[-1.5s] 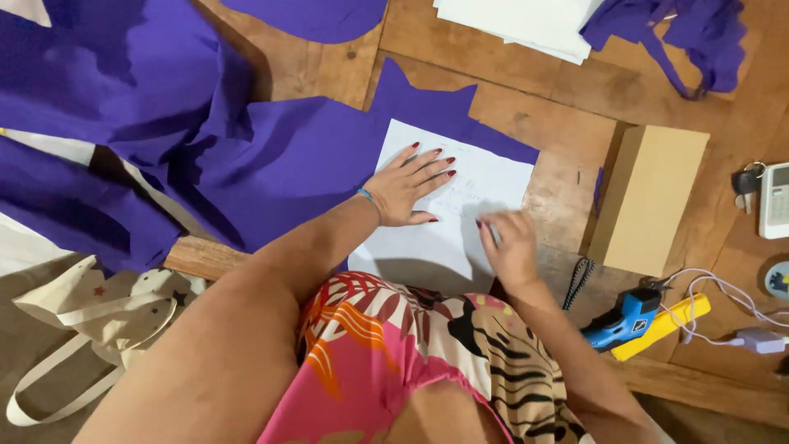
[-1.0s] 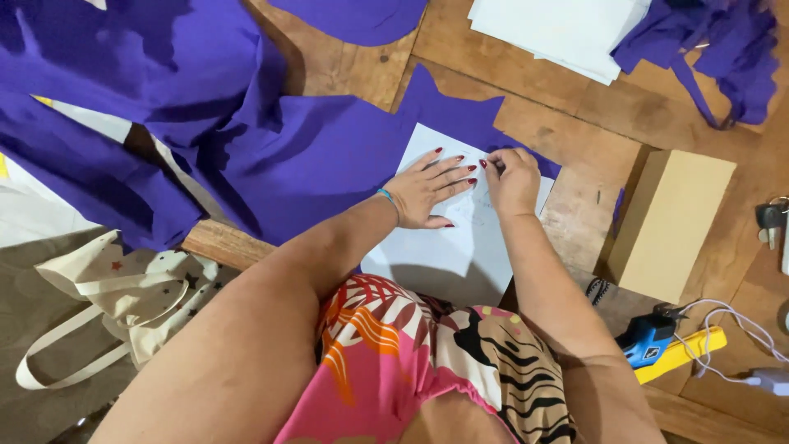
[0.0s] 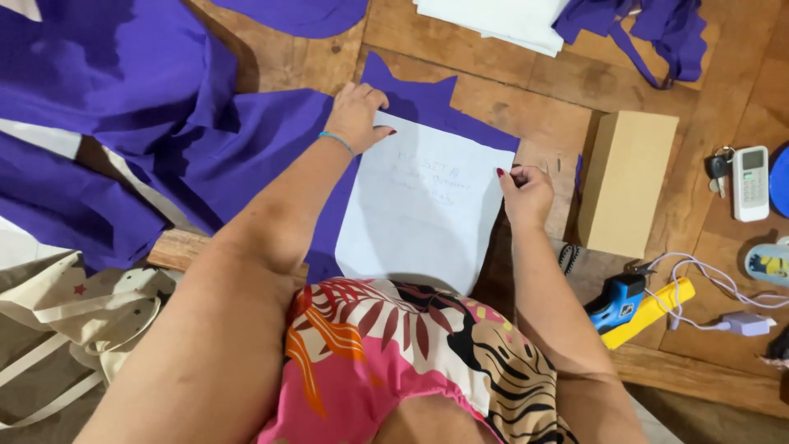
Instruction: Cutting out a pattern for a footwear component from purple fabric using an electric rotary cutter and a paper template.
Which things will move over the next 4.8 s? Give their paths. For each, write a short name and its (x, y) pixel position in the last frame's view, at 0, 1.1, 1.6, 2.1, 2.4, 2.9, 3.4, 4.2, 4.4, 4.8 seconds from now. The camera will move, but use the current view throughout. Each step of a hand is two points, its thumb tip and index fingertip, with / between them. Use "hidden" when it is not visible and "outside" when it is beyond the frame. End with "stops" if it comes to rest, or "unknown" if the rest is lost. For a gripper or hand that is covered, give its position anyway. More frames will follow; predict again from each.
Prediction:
left hand: (389, 130)/(385, 108) (386, 110)/(383, 110) (387, 111)/(383, 110) (449, 202)/(456, 162) (443, 219)/(457, 170) stops
right hand: (499, 175)/(512, 175) (500, 165)/(504, 170) (502, 164)/(505, 171) (503, 166)/(505, 172) (501, 166)/(505, 171) (545, 182)/(549, 180) (542, 187)/(547, 186) (552, 206)/(567, 197) (561, 212)/(568, 207) (511, 184)/(514, 173)

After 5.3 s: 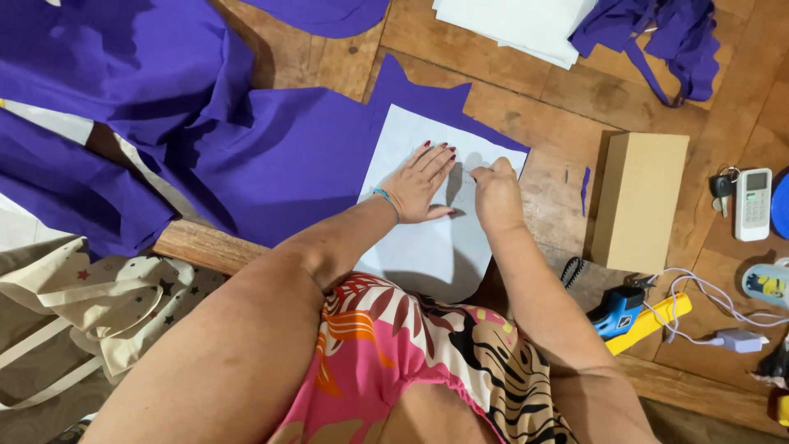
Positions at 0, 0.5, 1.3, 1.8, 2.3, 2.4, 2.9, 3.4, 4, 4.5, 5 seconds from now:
left hand: (452, 214)/(455, 159) (449, 206)/(455, 160) (443, 196)/(444, 166) (443, 190)/(443, 166) (443, 191)/(447, 167) (442, 191)/(446, 165) (443, 191)/(448, 157) (445, 192)/(452, 157) (447, 191)/(453, 157) (407, 203)/(414, 159) (365, 267)/(377, 239)
right hand: (480, 177)/(474, 175) (477, 173)/(471, 174) (474, 178)/(469, 173) (480, 174)/(471, 171) (468, 174)/(462, 169) (466, 172)/(462, 167) (461, 173)/(458, 169) (467, 173)/(471, 169) (458, 192)/(470, 168) (459, 194)/(474, 163) (440, 264)/(432, 245)

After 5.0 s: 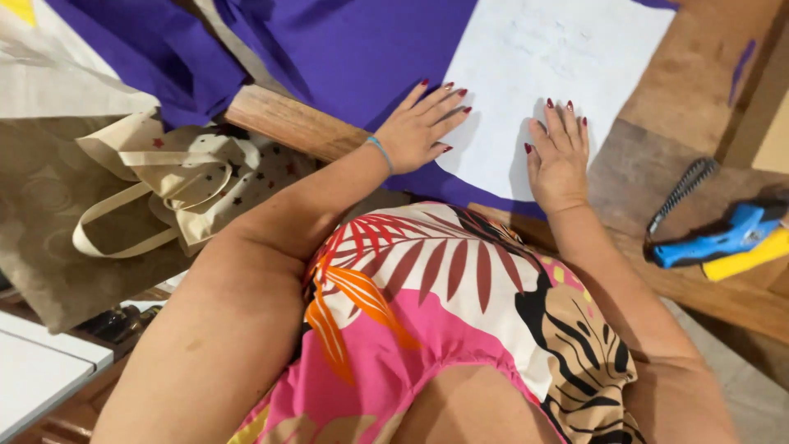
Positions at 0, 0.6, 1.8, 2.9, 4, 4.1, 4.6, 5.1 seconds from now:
blue and black electric cutter: (727, 237) (727, 237) (727, 237) (722, 230) (593, 337) (581, 336) (535, 298) (531, 289)
left hand: (448, 148)/(466, 113) (448, 170)/(467, 151) (444, 168)/(459, 158) (467, 158)/(482, 144) (507, 161)/(524, 113) (511, 154)/(530, 112) (532, 161)/(556, 107) (532, 164)/(556, 110)
right hand: (536, 149)/(531, 123) (528, 204)/(531, 185) (531, 207)/(529, 200) (688, 235)/(698, 246) (570, 348)/(582, 341) (556, 343)/(568, 337) (520, 310)/(531, 302) (514, 295)/(520, 293)

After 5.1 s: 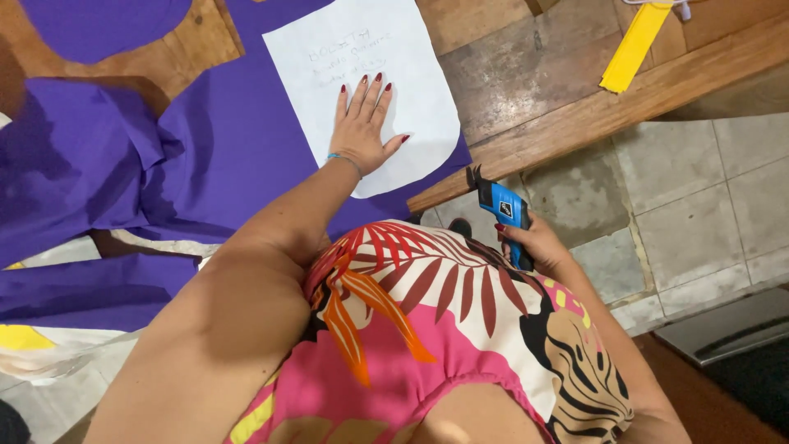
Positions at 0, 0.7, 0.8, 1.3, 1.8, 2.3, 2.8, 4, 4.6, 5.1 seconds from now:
blue and black electric cutter: (508, 213) (508, 195) (507, 193) (501, 167) (485, 132) (495, 133) (499, 137) (489, 95) (445, 2) outside
left hand: (409, 134)/(390, 86) (411, 133)/(392, 85) (410, 133)/(392, 85) (410, 137)/(393, 86) (411, 134)/(393, 84) (416, 134)/(398, 85) (436, 172)/(455, 150) stops
right hand: (498, 231)/(505, 224) (501, 213)/(505, 204) (500, 210)/(504, 200) (492, 185)/(492, 182) (481, 156)/(482, 158) (487, 157)/(490, 157) (492, 163)/(496, 157) (480, 124)/(483, 124) (440, 38)/(448, 38) outside

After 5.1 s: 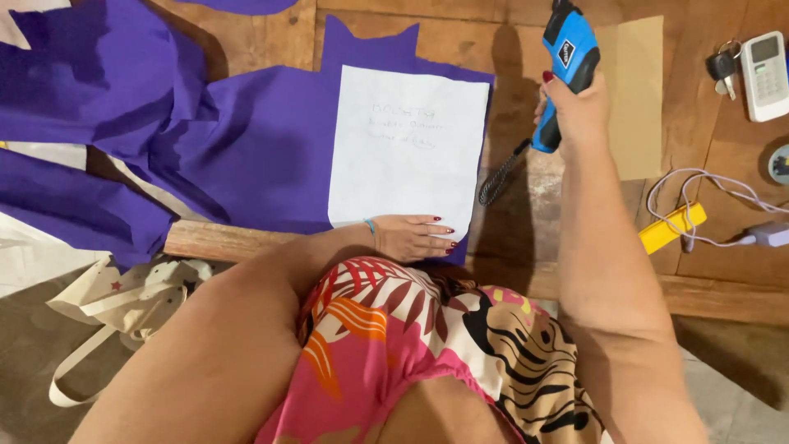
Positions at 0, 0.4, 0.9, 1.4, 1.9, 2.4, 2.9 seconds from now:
blue and black electric cutter: (567, 64) (559, 208) (568, 223) (567, 225) (563, 222) (564, 223) (506, 256)
left hand: (424, 258)/(449, 253) (428, 259)/(453, 255) (461, 222)/(474, 183) (463, 229)/(477, 189) (370, 259)/(368, 228) (336, 292)/(329, 261) (358, 285)/(361, 267)
right hand: (547, 78)/(563, 71) (546, 220)/(562, 216) (559, 233)/(572, 228) (559, 236)/(570, 231) (556, 231)/(569, 226) (553, 233)/(562, 226) (508, 285)/(519, 251)

